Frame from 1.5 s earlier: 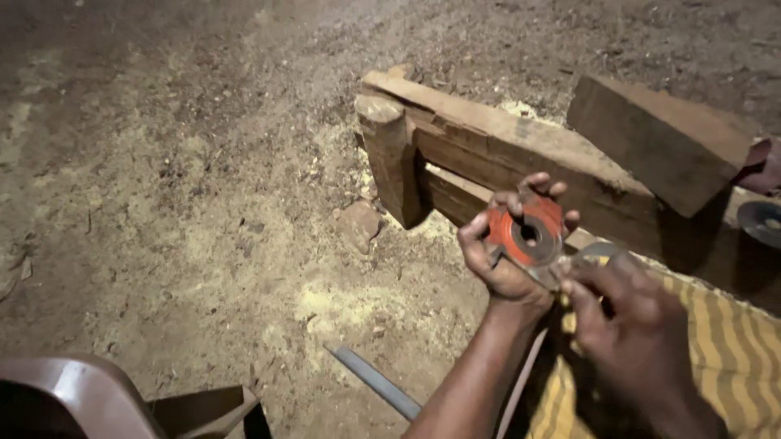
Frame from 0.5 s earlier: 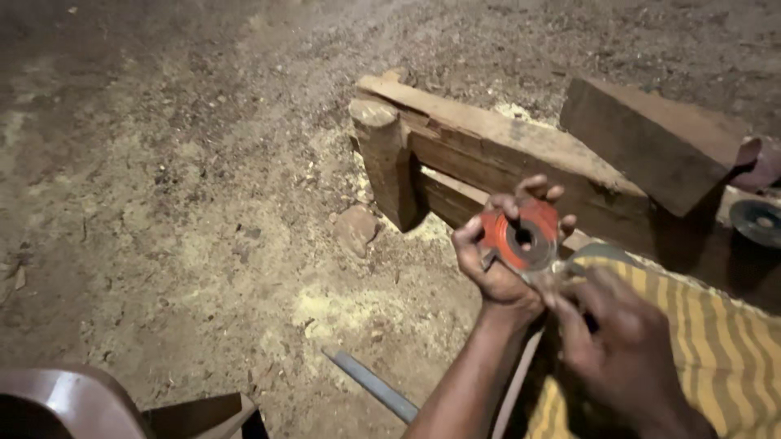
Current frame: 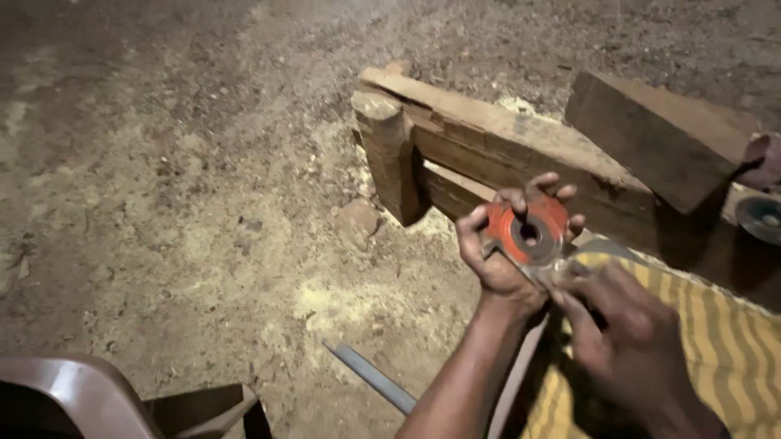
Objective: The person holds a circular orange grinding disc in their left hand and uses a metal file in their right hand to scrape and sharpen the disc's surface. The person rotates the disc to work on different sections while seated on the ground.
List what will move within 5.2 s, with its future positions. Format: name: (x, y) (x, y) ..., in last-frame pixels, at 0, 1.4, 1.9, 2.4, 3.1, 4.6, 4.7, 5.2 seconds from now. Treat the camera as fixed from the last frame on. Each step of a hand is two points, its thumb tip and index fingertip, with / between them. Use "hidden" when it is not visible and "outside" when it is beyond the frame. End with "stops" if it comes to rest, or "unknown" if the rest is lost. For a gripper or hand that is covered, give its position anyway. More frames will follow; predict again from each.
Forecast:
orange metal cutter disc: (530, 232) hidden hidden (551, 208) (539, 228) (551, 225) stops
small folded sandpaper piece: (553, 280) hidden hidden hidden (563, 276) (563, 264) (569, 288) (551, 272)
left hand: (483, 206)/(530, 215) (448, 240)/(483, 234) unknown

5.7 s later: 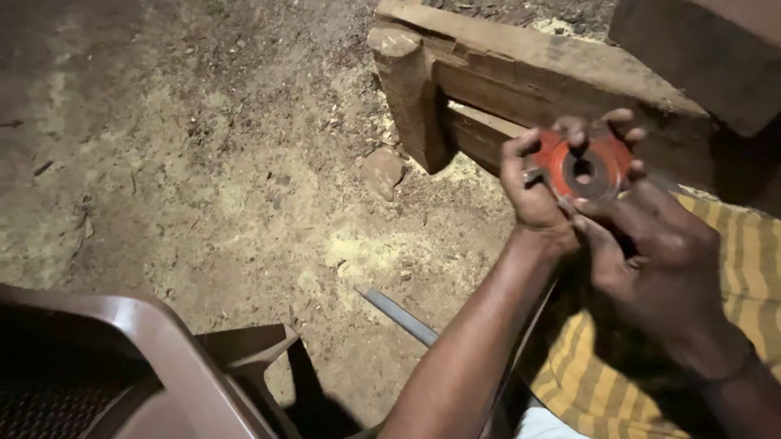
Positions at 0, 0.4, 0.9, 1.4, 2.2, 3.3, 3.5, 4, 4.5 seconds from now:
orange metal cutter disc: (583, 169) (574, 183) (597, 191) (597, 197) (619, 185) (626, 209) (616, 192) (626, 203) (614, 200)
small folded sandpaper piece: (576, 211) (583, 236) (711, 202) (678, 213) (628, 224) (643, 257) (635, 197) (644, 244) (644, 202)
left hand: (533, 151)/(571, 169) (529, 144)/(567, 167) (552, 143)/(590, 157) (567, 128)/(598, 153) (610, 129)/(621, 170) (619, 137)/(626, 170) (610, 143)/(635, 175) (621, 133)/(634, 164) (615, 136)/(635, 171)
right hand: (593, 238)/(590, 215) (588, 239)/(582, 217) (727, 207)/(717, 195) (702, 217)/(687, 212) (636, 241)/(635, 221) (648, 238)/(645, 232) (648, 224)/(647, 219) (649, 229)/(645, 224) (664, 225)/(659, 223)

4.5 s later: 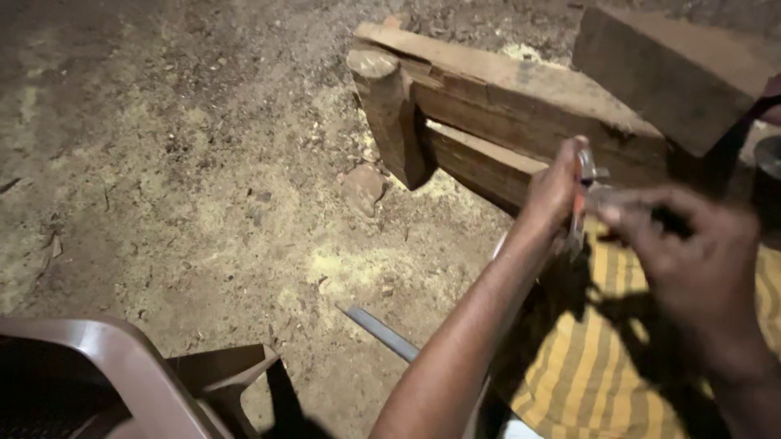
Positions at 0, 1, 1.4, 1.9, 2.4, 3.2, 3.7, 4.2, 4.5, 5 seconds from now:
orange metal cutter disc: (581, 201) (586, 186) (565, 190) (535, 182) (534, 180) (545, 182) (533, 185) (526, 182) (527, 180) (540, 185)
small folded sandpaper piece: (604, 201) (598, 210) (622, 210) (608, 218) (620, 220) (634, 222) (590, 186) (568, 219) (554, 237) (524, 216)
left hand: (580, 141)/(599, 173) (565, 131)/(581, 158) (520, 128)/(570, 145) (483, 144)/(532, 139) (484, 141)/(538, 142) (492, 148)/(550, 146) (471, 145)/(542, 135) (468, 154)/(522, 133) (468, 155)/(521, 145) (491, 149)/(540, 160)
right hand: (622, 223)/(618, 221) (611, 226)/(613, 222) (641, 221)/(639, 219) (613, 227)/(616, 220) (570, 285)/(564, 249) (606, 243)/(598, 233) (593, 193)/(597, 187) (577, 230)/(582, 214) (562, 243)/(568, 227) (536, 232)/(536, 214)

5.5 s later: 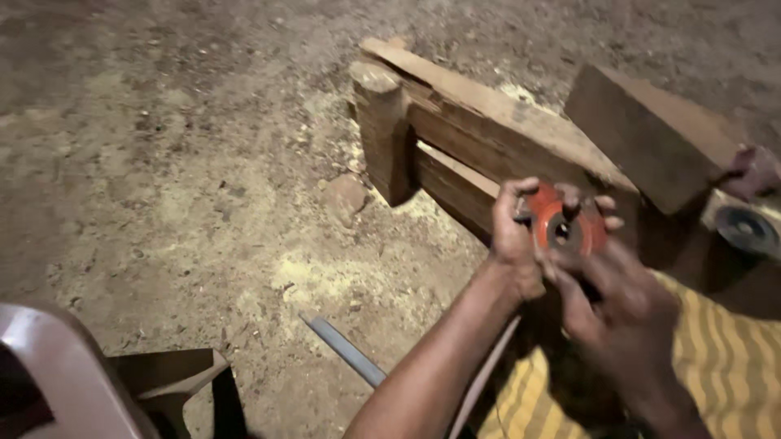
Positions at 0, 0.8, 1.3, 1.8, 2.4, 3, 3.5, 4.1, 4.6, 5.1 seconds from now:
orange metal cutter disc: (563, 229) (561, 238) (559, 229) (563, 246) (557, 243) (554, 231) (552, 235) (530, 216) stops
small folded sandpaper piece: (549, 261) (547, 268) (541, 253) (558, 285) (552, 272) (542, 250) (557, 292) (606, 270) (558, 268) (560, 270)
left hand: (526, 185)/(562, 212) (525, 181)/(564, 207) (531, 189)/(566, 219) (525, 181)/(560, 212) (528, 188)/(565, 216) (525, 194)/(560, 219) (507, 177)/(547, 199) (475, 185)/(534, 151) (478, 188)/(538, 154) (476, 194)/(536, 156)
right hand: (552, 275)/(555, 255) (555, 283)/(558, 264) (559, 287)/(558, 263) (555, 288)/(555, 265) (557, 284)/(560, 254) (554, 275)/(556, 249) (551, 287)/(551, 266) (618, 287)/(617, 274) (562, 275)/(566, 262) (563, 279)/(568, 271)

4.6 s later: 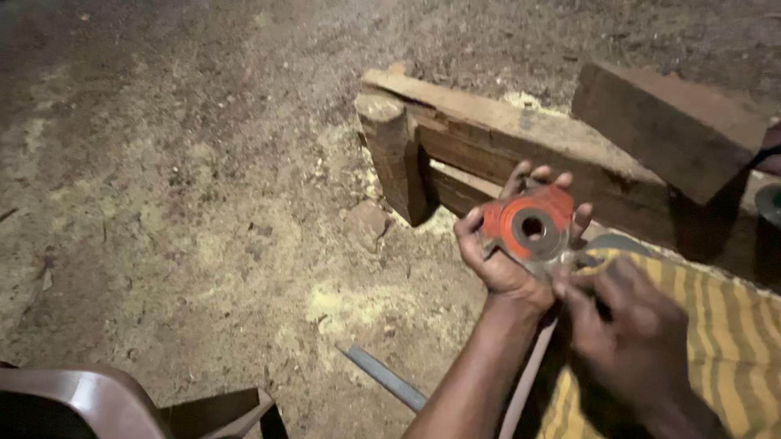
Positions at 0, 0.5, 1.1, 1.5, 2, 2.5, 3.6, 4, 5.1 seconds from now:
orange metal cutter disc: (532, 227) (533, 230) (539, 229) (548, 232) (554, 236) (574, 251) (557, 247) (530, 255) (511, 285)
small folded sandpaper piece: (564, 278) (564, 281) (674, 200) (699, 193) (703, 201) (636, 237) (617, 229) (567, 239) (563, 291)
left hand: (471, 207)/(526, 166) (470, 213)/(525, 168) (477, 192)/(559, 165) (474, 192)/(572, 164) (486, 197)/(580, 172) (488, 204)/(572, 201) (486, 197)/(550, 199) (490, 212)/(553, 199) (513, 242)/(508, 245)
right hand: (569, 285)/(571, 272) (569, 289)/(572, 281) (695, 201)/(675, 202) (722, 208)/(709, 222) (703, 188)/(681, 204) (649, 217)/(615, 219) (626, 230)/(616, 217) (583, 248)/(585, 232) (575, 286)/(565, 281)

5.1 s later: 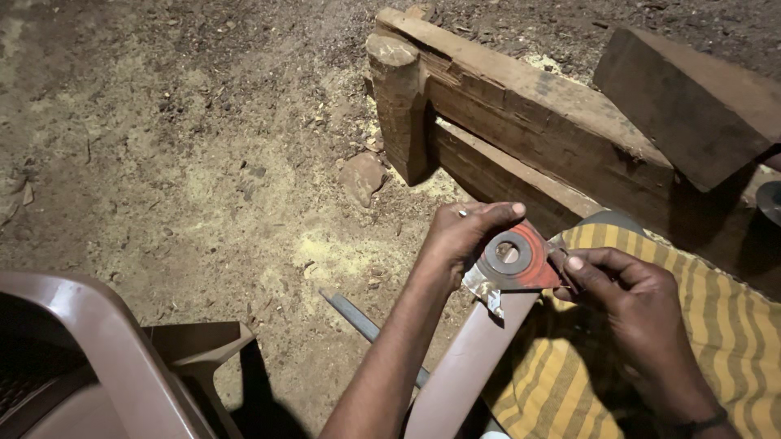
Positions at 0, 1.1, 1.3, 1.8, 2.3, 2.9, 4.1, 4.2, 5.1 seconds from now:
orange metal cutter disc: (509, 254) (514, 259) (514, 261) (523, 262) (519, 260) (521, 261) (523, 265) (519, 257) (521, 270)
small folded sandpaper piece: (561, 265) (566, 281) (552, 250) (562, 289) (557, 243) (556, 246) (564, 283) (552, 244) (561, 267)
left hand: (518, 210)/(512, 213) (532, 303)/(533, 231) (537, 304)/(537, 237) (540, 301)/(532, 234) (544, 300)/(543, 235) (546, 305)/(542, 238) (542, 298)/(538, 221) (544, 298)/(539, 223) (551, 307)/(542, 228)
right hand: (575, 261)/(564, 255) (586, 294)/(585, 284) (575, 280)/(575, 268) (570, 277)/(576, 271) (573, 263)/(576, 256) (573, 268)/(581, 264) (560, 270)/(577, 273) (558, 264)/(575, 269) (557, 273)/(575, 270)

